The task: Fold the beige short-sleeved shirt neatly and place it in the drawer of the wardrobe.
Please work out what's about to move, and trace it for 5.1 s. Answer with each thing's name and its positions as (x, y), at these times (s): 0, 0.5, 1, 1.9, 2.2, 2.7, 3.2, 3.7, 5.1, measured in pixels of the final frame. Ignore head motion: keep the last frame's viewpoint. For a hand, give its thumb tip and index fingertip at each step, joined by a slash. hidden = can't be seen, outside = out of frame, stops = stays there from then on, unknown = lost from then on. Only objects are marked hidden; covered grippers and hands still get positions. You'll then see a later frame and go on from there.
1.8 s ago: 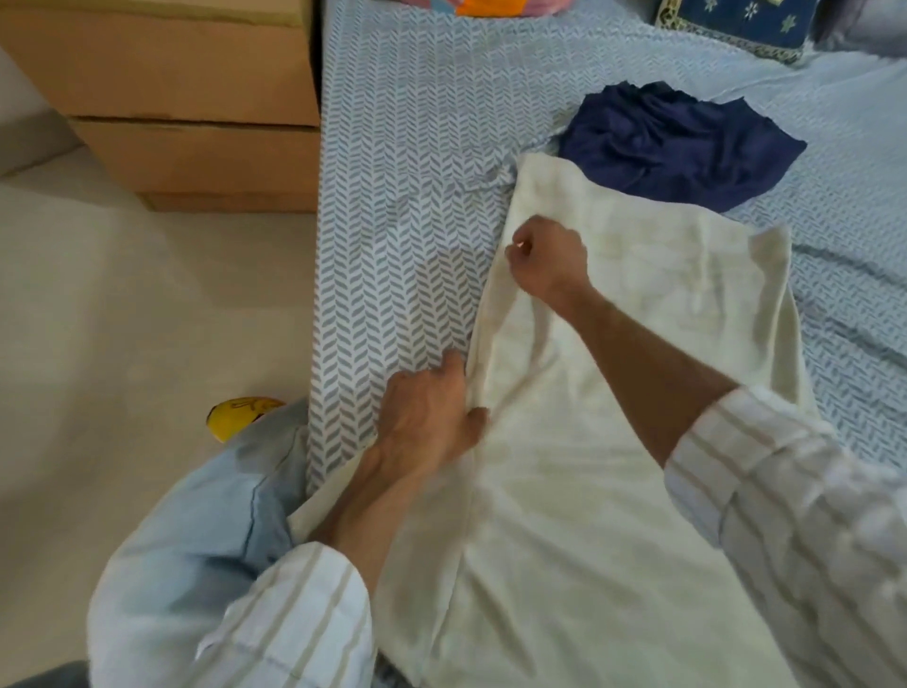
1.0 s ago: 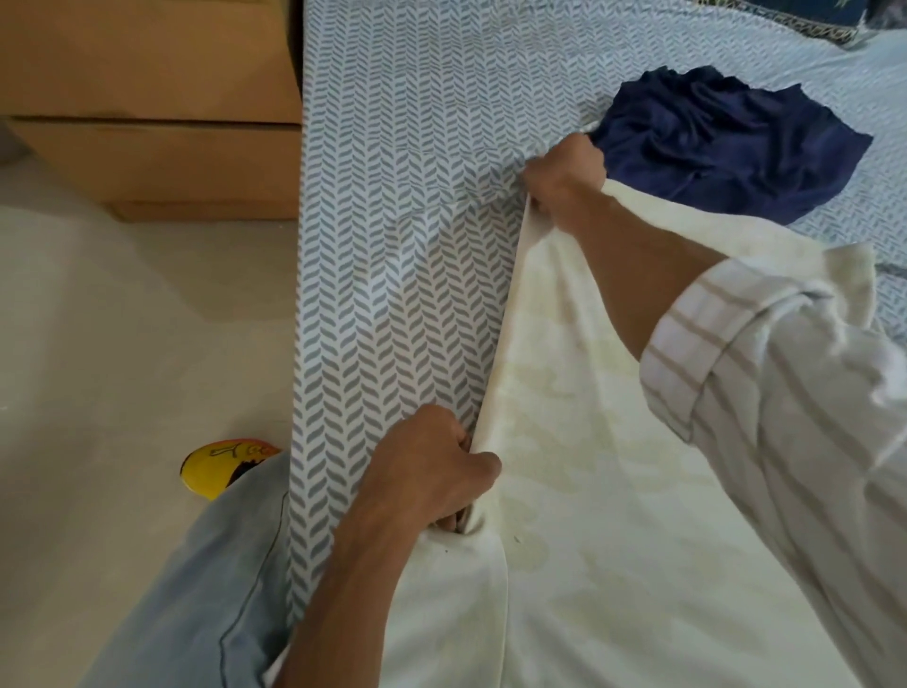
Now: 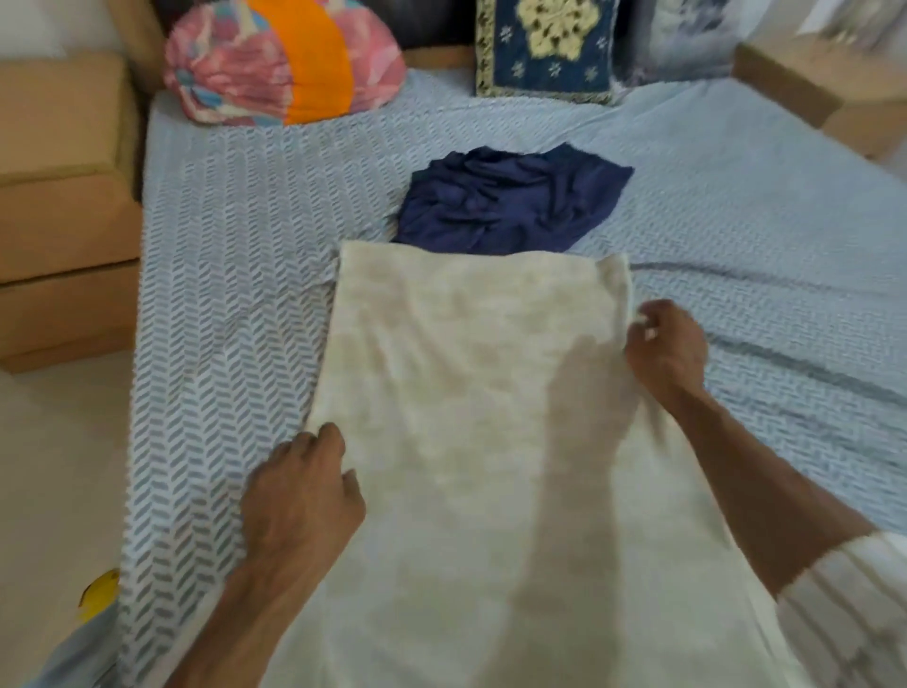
beige short-sleeved shirt: (489, 518) (532, 435) (557, 408) (567, 408) (554, 409) (537, 480) (539, 568) (535, 579) (534, 650)
left hand: (351, 490)/(338, 466) (617, 305)/(603, 296) (625, 266)/(618, 261) (641, 269)/(648, 256) (634, 268)/(643, 246) (592, 571)/(583, 507) outside/(562, 668) outside outside
right hand: (638, 330)/(638, 319) (672, 353)/(678, 360) (680, 342)/(678, 361) (678, 359)/(679, 370) (675, 360)/(687, 368) (713, 354)/(702, 353) (809, 562)/(824, 581) (900, 654)/outside (413, 662)/(383, 686)

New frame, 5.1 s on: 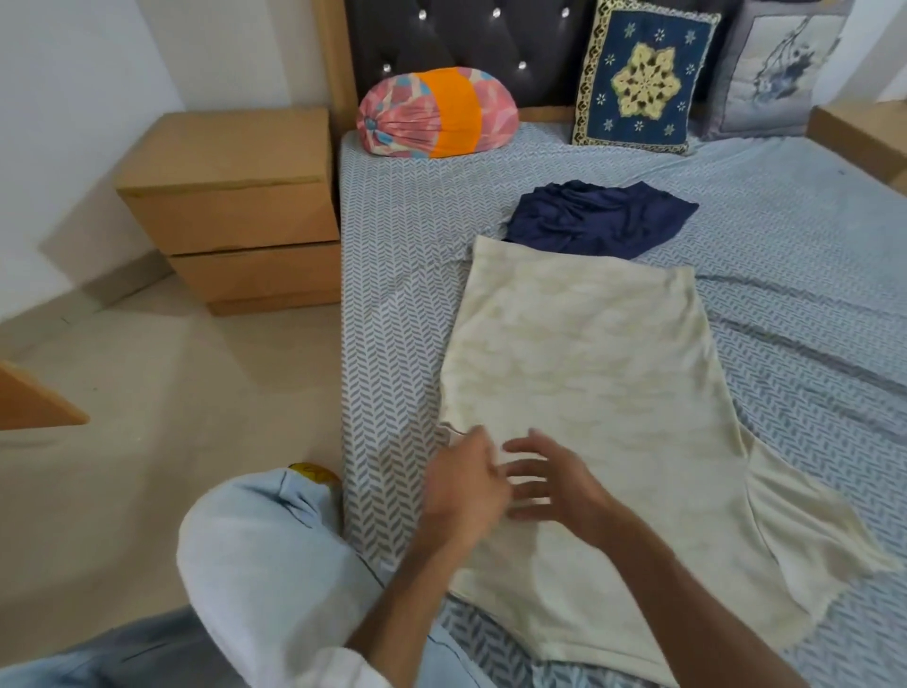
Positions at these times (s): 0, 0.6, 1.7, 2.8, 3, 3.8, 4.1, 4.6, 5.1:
beige short-sleeved shirt: (595, 426) (615, 421) (642, 424) (627, 396) (632, 395) (628, 409) (627, 401) (635, 408) (633, 420)
left hand: (485, 461)/(489, 456) (497, 579)/(482, 495) (547, 555)/(534, 551) (523, 212)/(509, 212) (567, 227)/(554, 227) (512, 245)/(505, 244) (509, 279)/(490, 283) (531, 495)/(513, 494) (526, 584)/(501, 561)
right hand: (524, 434)/(502, 455) (571, 459)/(569, 465) (576, 421)/(573, 406) (547, 418)/(559, 418) (549, 419)/(562, 420) (556, 424)/(569, 429) (556, 426)/(568, 431) (566, 422)/(582, 435) (585, 478)/(601, 470)

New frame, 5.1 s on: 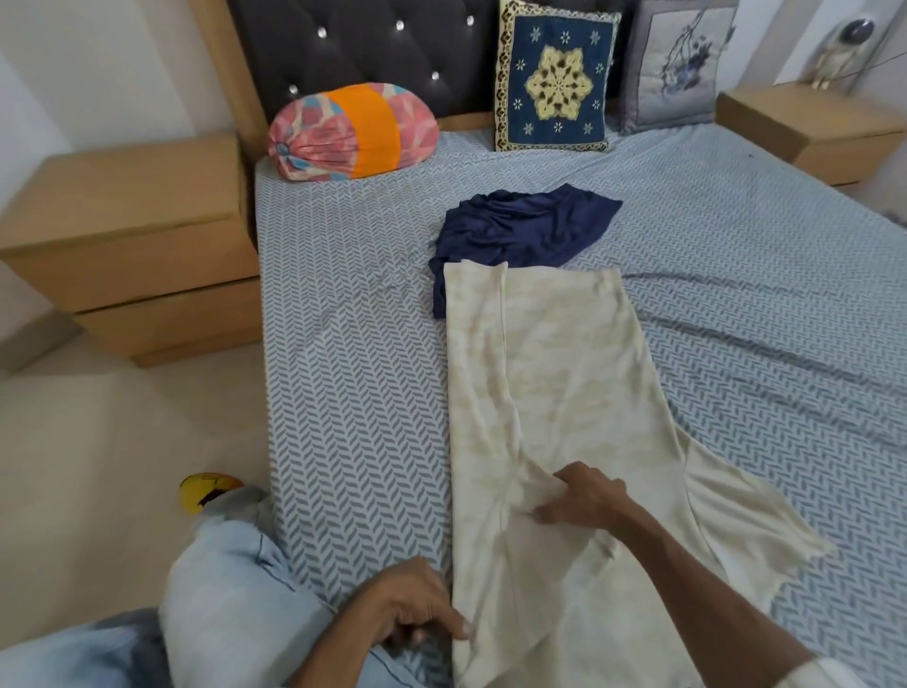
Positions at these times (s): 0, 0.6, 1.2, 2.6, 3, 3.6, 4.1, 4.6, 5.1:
beige short-sleeved shirt: (567, 447) (571, 444) (558, 439) (553, 429) (558, 422) (567, 454) (567, 447) (566, 451) (552, 451)
left hand: (472, 645)/(445, 624) (478, 645)/(445, 651) (470, 476)/(485, 461) (517, 414)/(480, 464) (517, 410)/(485, 445) (536, 517)/(512, 488) (543, 519)/(551, 505) (521, 530)/(544, 526) (529, 534)/(546, 526)
right hand: (529, 510)/(547, 496) (520, 443)/(551, 448) (502, 401)/(510, 399) (500, 279)/(513, 270) (537, 308)/(560, 293) (724, 492)/(753, 476) (658, 452)/(669, 436) (606, 519)/(633, 488) (617, 472)/(619, 452)

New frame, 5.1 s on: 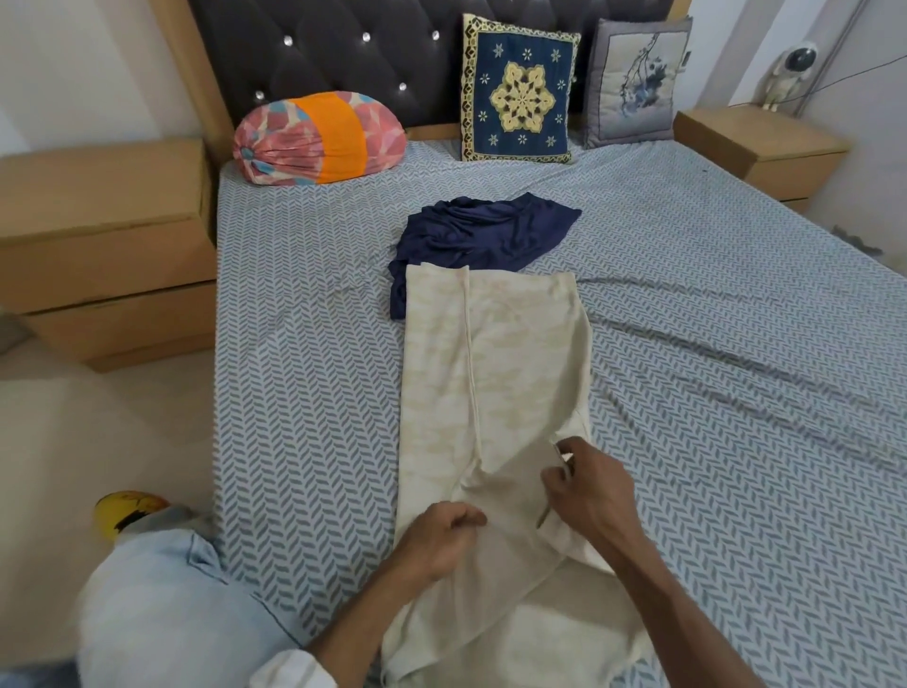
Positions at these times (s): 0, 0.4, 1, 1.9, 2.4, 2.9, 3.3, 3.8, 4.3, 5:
beige short-sleeved shirt: (493, 447) (477, 442) (476, 435) (474, 423) (472, 421) (476, 419) (475, 419) (472, 424) (482, 462) (484, 464)
left hand: (468, 529)/(486, 521) (458, 513)/(462, 525) (486, 435)/(469, 435) (494, 429)/(465, 443) (489, 428)/(463, 421) (493, 441)/(462, 449) (492, 442)/(465, 450) (486, 467)/(445, 473) (450, 523)/(449, 528) (441, 578)/(426, 542)
right hand: (553, 466)/(557, 447) (453, 551)/(458, 513) (534, 409)/(536, 417) (502, 283)/(503, 283) (511, 282)/(514, 290) (471, 266)/(478, 273) (464, 267)/(482, 266) (535, 506)/(550, 464) (613, 618)/(598, 575) (636, 654)/(600, 609)

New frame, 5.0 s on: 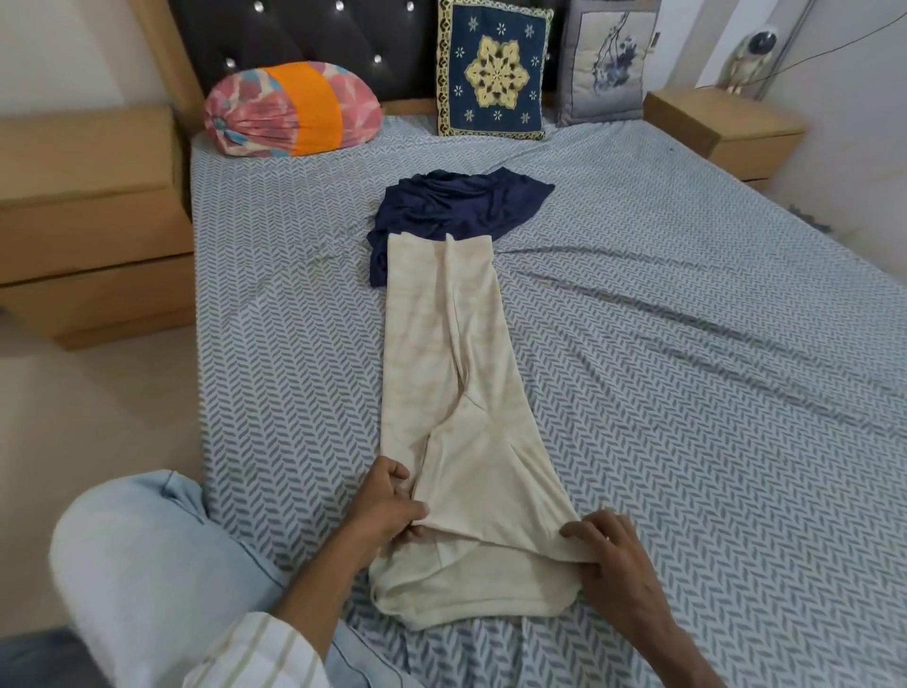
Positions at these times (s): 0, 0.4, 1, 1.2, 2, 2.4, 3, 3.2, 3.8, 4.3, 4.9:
beige short-sleeved shirt: (461, 411) (465, 412) (466, 424) (463, 420) (449, 360) (452, 355) (452, 344) (452, 349) (451, 383) (458, 402) (458, 401)
left hand: (422, 512)/(407, 482) (428, 523)/(402, 500) (399, 603)/(405, 590) (405, 528)/(397, 518) (414, 257)/(398, 270) (391, 241)/(385, 259) (402, 247)/(391, 264) (409, 250)/(394, 263) (402, 313)/(400, 304) (397, 318)/(388, 329) (403, 297)/(396, 304)
right hand: (596, 569)/(566, 534) (571, 574)/(565, 531) (581, 579)/(569, 561) (554, 483)/(562, 478) (478, 262)/(485, 260) (494, 235)/(494, 248) (486, 248)/(488, 255) (487, 246)/(487, 248) (514, 315)/(512, 296) (507, 323)/(515, 321) (499, 302)/(505, 307)

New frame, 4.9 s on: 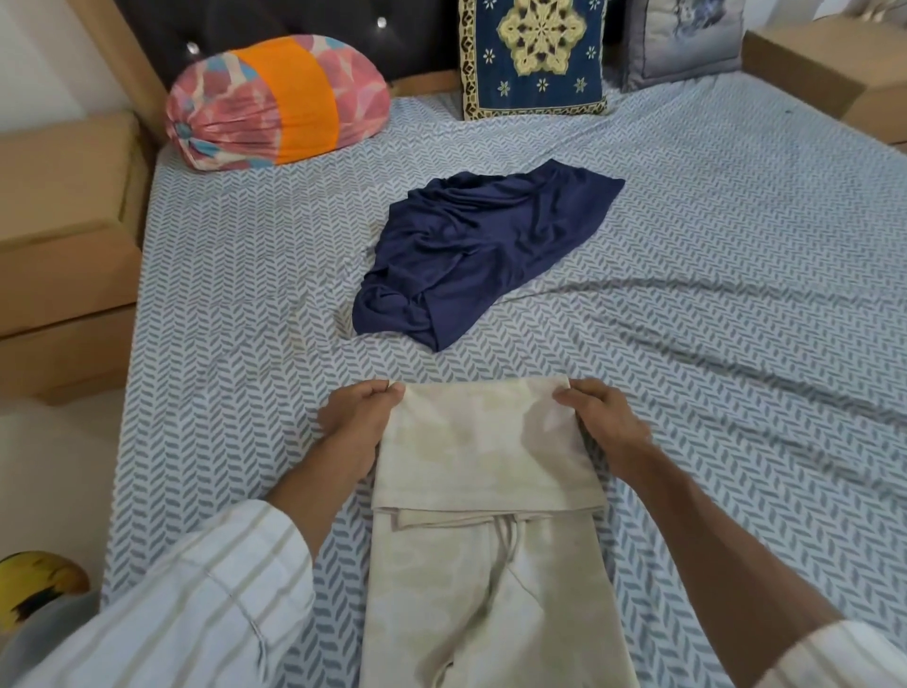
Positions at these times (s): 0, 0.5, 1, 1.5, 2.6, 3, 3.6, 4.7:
beige short-sleeved shirt: (489, 553) (490, 559) (491, 552) (476, 613) outside outside outside outside
left hand: (407, 384)/(398, 393) (410, 386)/(381, 387) (419, 403)/(391, 386) (386, 476)/(375, 453) outside (387, 642)/(365, 643) outside outside
right hand: (551, 388)/(558, 385) (551, 386)/(572, 375) (548, 391)/(570, 407) (580, 463)/(583, 453) outside (601, 651)/outside outside outside

